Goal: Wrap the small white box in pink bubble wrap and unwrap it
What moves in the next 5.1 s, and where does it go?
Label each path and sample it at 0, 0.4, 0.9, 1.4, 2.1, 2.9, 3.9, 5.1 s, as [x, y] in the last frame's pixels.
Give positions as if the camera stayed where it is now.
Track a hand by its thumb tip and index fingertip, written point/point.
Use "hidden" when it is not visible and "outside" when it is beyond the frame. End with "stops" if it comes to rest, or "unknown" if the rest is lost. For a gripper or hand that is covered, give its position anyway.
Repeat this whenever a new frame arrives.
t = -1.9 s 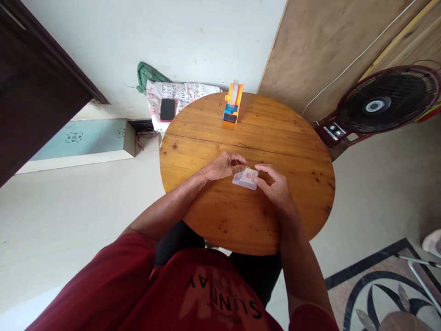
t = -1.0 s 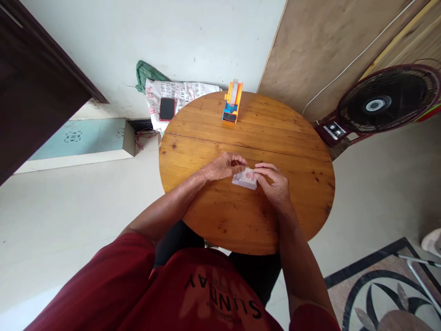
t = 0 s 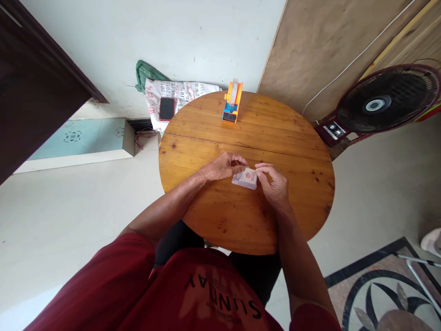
small white box with red logo: [246, 178] [245, 178] [246, 178] [246, 179] [246, 178] [249, 183] [248, 188] [244, 194]
left hand: [245, 169]/[247, 169] [245, 169]/[247, 169] [245, 169]/[247, 169] [245, 169]/[247, 169] [246, 172]/[246, 166] [250, 184]/[255, 157] [251, 190]/[261, 174] [249, 168]/[246, 172]
right hand: [259, 172]/[255, 173] [251, 177]/[251, 172] [256, 173]/[253, 174] [253, 173]/[251, 174] [257, 173]/[254, 174] [262, 172]/[259, 173] [273, 169]/[271, 171] [278, 167]/[275, 166]

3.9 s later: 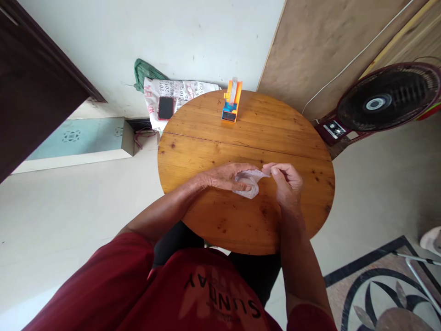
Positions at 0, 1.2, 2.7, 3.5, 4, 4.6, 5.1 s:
left hand: [251, 190]/[260, 173] [248, 167]/[245, 171] [254, 170]/[247, 170] [250, 154]/[243, 166] [248, 151]/[239, 165] [250, 157]/[236, 163] [251, 171]/[245, 169]
right hand: [273, 168]/[270, 170] [278, 166]/[274, 166] [258, 171]/[257, 170] [266, 167]/[264, 174] [267, 166]/[266, 166] [263, 167]/[260, 167] [262, 170]/[259, 168]

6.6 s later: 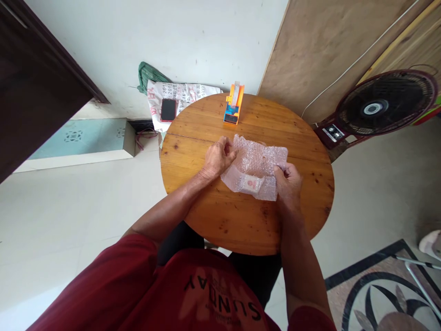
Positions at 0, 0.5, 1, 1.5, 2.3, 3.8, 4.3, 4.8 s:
pink bubble wrap sheet: [254, 169] [253, 171] [249, 169] [250, 171] [246, 185] [247, 181] stops
left hand: [235, 153]/[230, 149] [247, 169]/[245, 167] [249, 172]/[248, 173] [250, 167]/[236, 173] [240, 202]/[232, 200] [234, 188]/[234, 189] [237, 177]/[243, 180] [235, 173]/[242, 176]
right hand: [275, 168]/[275, 167] [283, 169]/[281, 168] [256, 181]/[251, 172] [274, 171]/[264, 180] [260, 203]/[260, 198] [265, 203]/[263, 193] [266, 190]/[262, 178] [264, 183]/[260, 179]

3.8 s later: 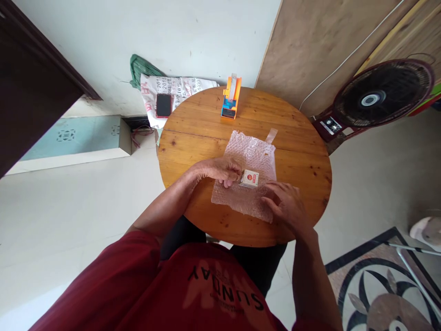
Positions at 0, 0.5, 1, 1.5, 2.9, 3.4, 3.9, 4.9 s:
small white box with red logo: [250, 178] [250, 178] [250, 178] [250, 178] [248, 174] [253, 174] [262, 170] [289, 169]
left hand: [234, 183]/[234, 183] [237, 172]/[242, 175] [234, 168]/[241, 171] [234, 168]/[242, 167] [236, 168]/[244, 168] [237, 173]/[245, 166] [239, 175]/[245, 167] [240, 178]/[244, 168]
right hand: [264, 196]/[262, 187] [266, 184]/[261, 173] [264, 177]/[259, 173] [264, 176]/[259, 169] [252, 185]/[251, 165] [256, 182]/[256, 171] [263, 178]/[266, 169] [289, 174]/[295, 169]

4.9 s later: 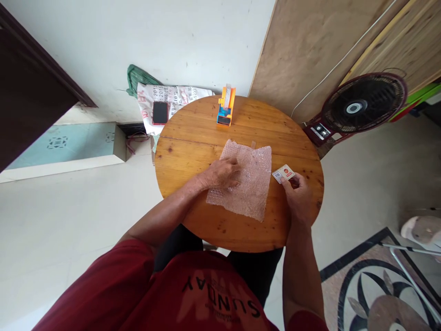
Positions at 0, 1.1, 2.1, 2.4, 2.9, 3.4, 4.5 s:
small white box with red logo: [283, 174] [292, 173] stops
right hand: [283, 178]/[289, 173] [243, 191]/[240, 180] [256, 173]/[258, 167] stops

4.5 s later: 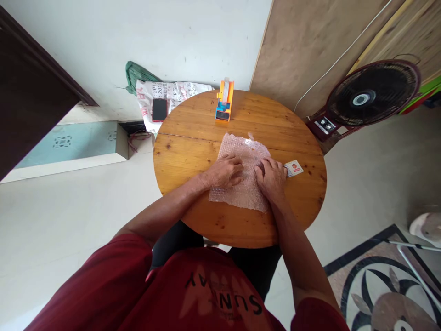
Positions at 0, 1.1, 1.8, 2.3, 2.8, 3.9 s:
right hand: [257, 167]/[259, 161] [258, 168]/[259, 165] [256, 166]/[257, 158] [252, 166]/[254, 155] [249, 167]/[249, 158] [244, 173]/[247, 158]

